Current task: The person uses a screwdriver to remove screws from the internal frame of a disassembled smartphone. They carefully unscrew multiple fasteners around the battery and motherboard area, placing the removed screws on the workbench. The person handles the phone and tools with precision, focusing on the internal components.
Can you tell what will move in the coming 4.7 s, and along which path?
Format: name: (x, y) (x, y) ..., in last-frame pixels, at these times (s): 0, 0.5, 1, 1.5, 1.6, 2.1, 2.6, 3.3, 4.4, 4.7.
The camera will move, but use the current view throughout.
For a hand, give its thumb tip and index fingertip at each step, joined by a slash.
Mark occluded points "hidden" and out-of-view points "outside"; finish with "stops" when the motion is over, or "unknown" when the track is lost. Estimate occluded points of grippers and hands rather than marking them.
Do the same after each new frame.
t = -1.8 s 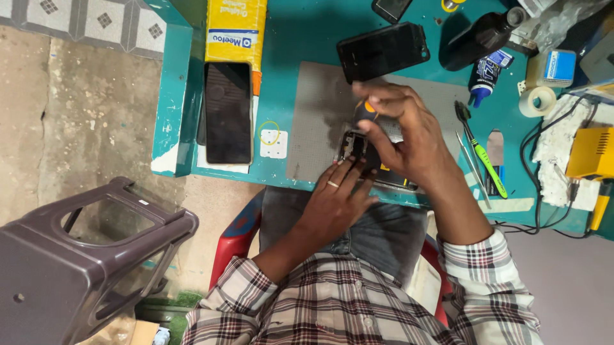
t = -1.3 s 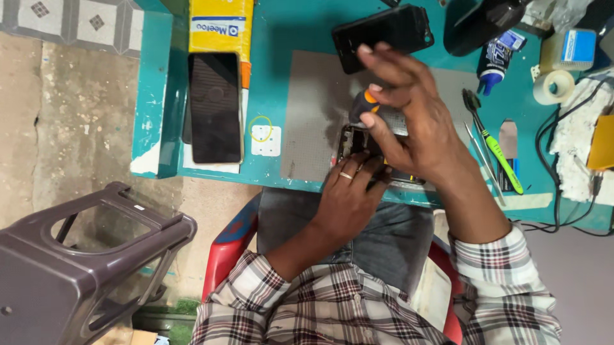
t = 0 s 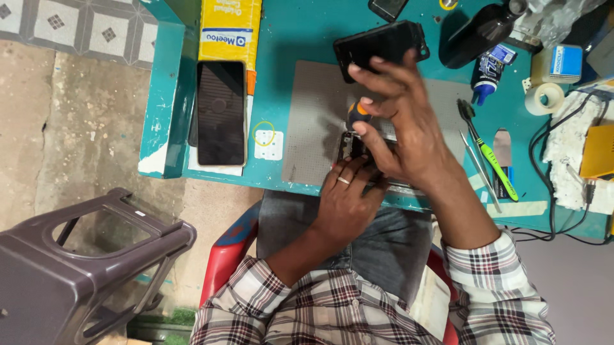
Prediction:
gray and orange screwdriver: (357, 115) (358, 113) (361, 112) (357, 115) (355, 112) (361, 111) (359, 111) (370, 105) (474, 180) (475, 181)
left hand: (383, 187)/(382, 177) (384, 184)/(378, 183) (384, 187)/(383, 177) (385, 187)/(383, 177) (386, 187)/(381, 181) (384, 187)/(384, 177) (382, 187)/(386, 177) (383, 185)/(384, 176) (385, 111)/(383, 106) (375, 116)/(375, 107)
right hand: (351, 125)/(372, 103) (347, 127)/(369, 110) (352, 134)/(378, 105) (345, 131)/(370, 112) (350, 126)/(370, 110) (351, 123)/(376, 100) (345, 123)/(369, 100) (370, 115)/(389, 95) (482, 188)/(520, 195) (485, 190)/(521, 198)

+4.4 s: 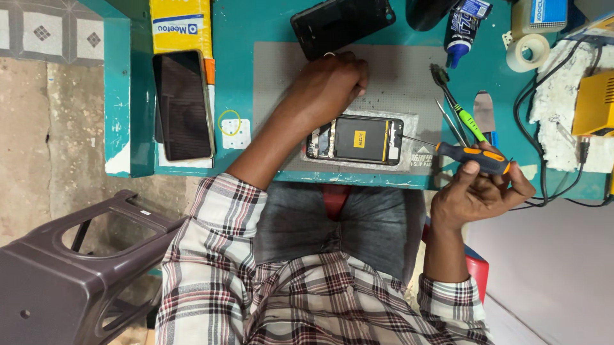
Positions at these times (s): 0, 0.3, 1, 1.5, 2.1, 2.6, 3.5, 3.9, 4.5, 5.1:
gray and orange screwdriver: (462, 154) (464, 155) (415, 173) (401, 179) (401, 182) (397, 172) (332, 113) (316, 110) (315, 112) (305, 104)
left hand: (359, 89)/(356, 84) (348, 97)/(347, 86) (330, 181)/(306, 157) (325, 186)/(304, 161) (326, 188)/(308, 163) (331, 197)/(312, 175) (310, 129)/(292, 114) (302, 133)/(290, 107) (302, 136)/(290, 108) (352, 185)/(339, 152)
right hand: (472, 162)/(514, 167) (474, 164)/(516, 169) (439, 184)/(482, 175) (417, 193)/(456, 179) (419, 194)/(458, 177) (414, 183)/(445, 146) (323, 128)/(348, 103) (314, 121)/(319, 101) (312, 123)/(317, 101) (299, 121)/(313, 96)

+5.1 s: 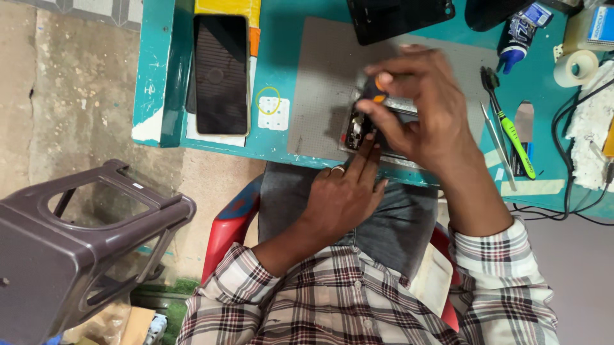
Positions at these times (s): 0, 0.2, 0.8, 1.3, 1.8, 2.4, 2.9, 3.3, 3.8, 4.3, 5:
gray and orange screwdriver: (372, 93) (367, 95) (369, 95) (367, 99) (370, 87) (369, 96) (367, 98) (366, 99) (367, 106) (376, 102) (373, 97)
right hand: (359, 109)/(385, 85) (359, 117)/(383, 92) (362, 113)/(388, 91) (354, 116)/(381, 93) (353, 107)/(385, 82) (351, 115)/(376, 91) (353, 117)/(377, 95) (351, 121)/(375, 97) (350, 126)/(375, 110) (359, 119)/(388, 99) (358, 115)/(379, 93)

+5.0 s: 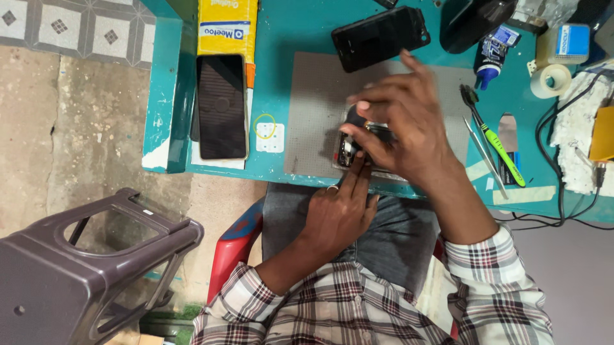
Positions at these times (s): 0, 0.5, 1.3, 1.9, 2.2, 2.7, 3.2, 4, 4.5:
gray and orange screwdriver: (356, 116) (356, 116) (550, 103) (507, 170) (508, 169) (440, 171) (419, 170) (407, 139) (370, 136)
left hand: (375, 196)/(363, 160) (375, 196)/(364, 163) (369, 173)/(366, 150) (370, 107)/(365, 102) (372, 95)/(371, 90) (340, 178)/(321, 139) (340, 180)/(321, 139) (346, 169)/(324, 135) (333, 157)/(326, 124)
right hand: (344, 133)/(360, 112) (349, 126)/(370, 115) (559, 111)/(613, 106) (518, 178)/(554, 187) (519, 176)/(560, 186) (444, 187)/(515, 171) (421, 186)/(480, 166) (402, 144)/(449, 121) (356, 148)/(388, 127)

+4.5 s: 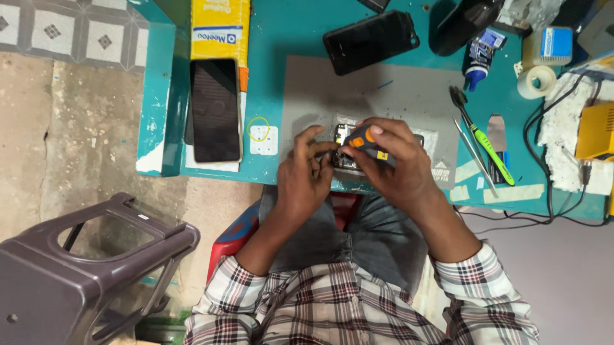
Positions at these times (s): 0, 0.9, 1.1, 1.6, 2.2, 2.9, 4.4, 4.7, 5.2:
gray and orange screwdriver: (360, 138) (345, 143) (345, 134) (336, 128) (348, 136) stops
left hand: (326, 159)/(318, 127) (324, 158)/(312, 126) (329, 169)/(311, 126) (331, 175)/(328, 162) (345, 177)/(331, 155) (345, 177)/(319, 147) stops
right hand: (347, 151)/(376, 130) (341, 158)/(347, 133) (336, 150)/(352, 126) (334, 149)/(345, 123) (332, 151)/(351, 116) (325, 150)/(345, 124) (336, 144)/(352, 126) stops

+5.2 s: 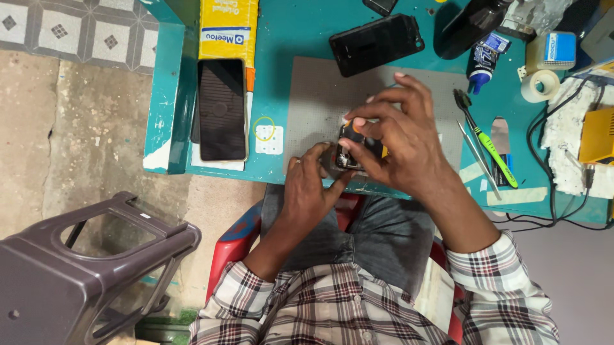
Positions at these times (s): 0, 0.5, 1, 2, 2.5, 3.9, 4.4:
gray and orange screwdriver: (351, 132) (434, 106) (520, 182) (492, 164) (513, 173) (424, 218) (417, 223)
opened smartphone with exposed battery: (379, 150) (379, 150) (386, 152) (338, 141) stops
clear bubble wrap sheet: (384, 150) (384, 150) (390, 152) (342, 141) stops
left hand: (351, 176)/(326, 144) (352, 180)/(326, 141) (382, 177)/(396, 139) (390, 111)/(388, 104) (386, 105)/(384, 107) (339, 207)/(317, 198) (345, 219)/(327, 203)
right hand: (339, 143)/(358, 126) (420, 115)/(471, 95) (549, 193)/(566, 192) (508, 170)/(537, 175) (536, 186)/(555, 186) (439, 233)/(474, 221) (430, 234)/(469, 226)

